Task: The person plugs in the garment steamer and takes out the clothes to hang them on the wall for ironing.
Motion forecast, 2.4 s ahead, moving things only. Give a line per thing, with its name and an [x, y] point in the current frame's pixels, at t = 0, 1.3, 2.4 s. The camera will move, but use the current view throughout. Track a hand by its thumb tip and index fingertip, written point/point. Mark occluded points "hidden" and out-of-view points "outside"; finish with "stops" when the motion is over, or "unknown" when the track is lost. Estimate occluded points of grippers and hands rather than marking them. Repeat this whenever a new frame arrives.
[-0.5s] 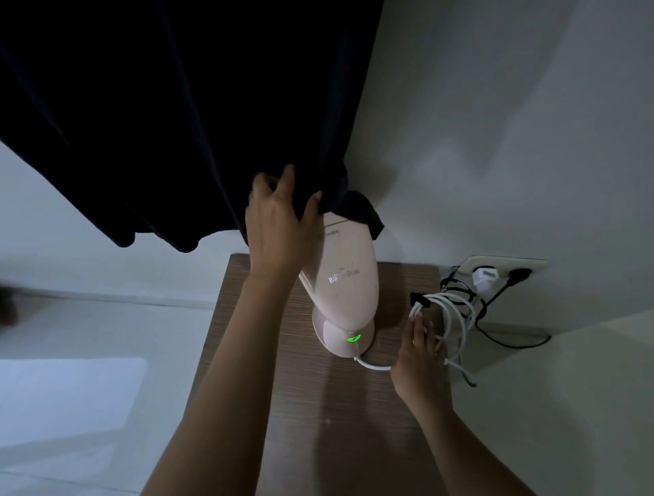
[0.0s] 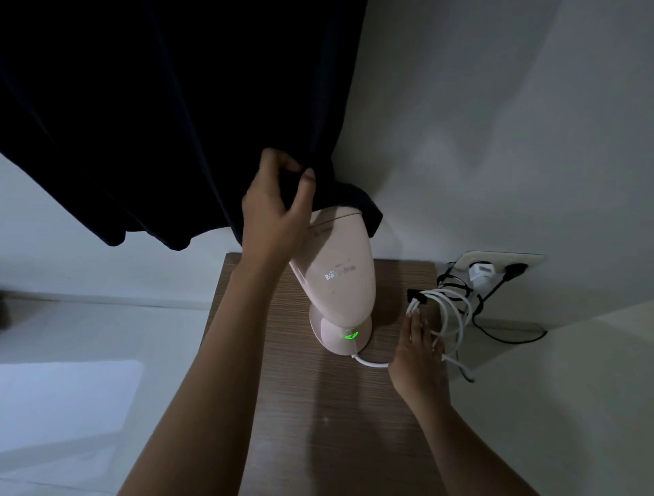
pink handheld garment steamer: [337, 274] [337, 275] [372, 281]
dark navy curtain: [189, 115] [211, 154] [211, 154]
left hand: [308, 167]/[300, 170] [332, 330]/[330, 305] [347, 326]/[340, 308]
right hand: [401, 350]/[411, 310] [337, 328]/[352, 304] [365, 340]/[379, 319]

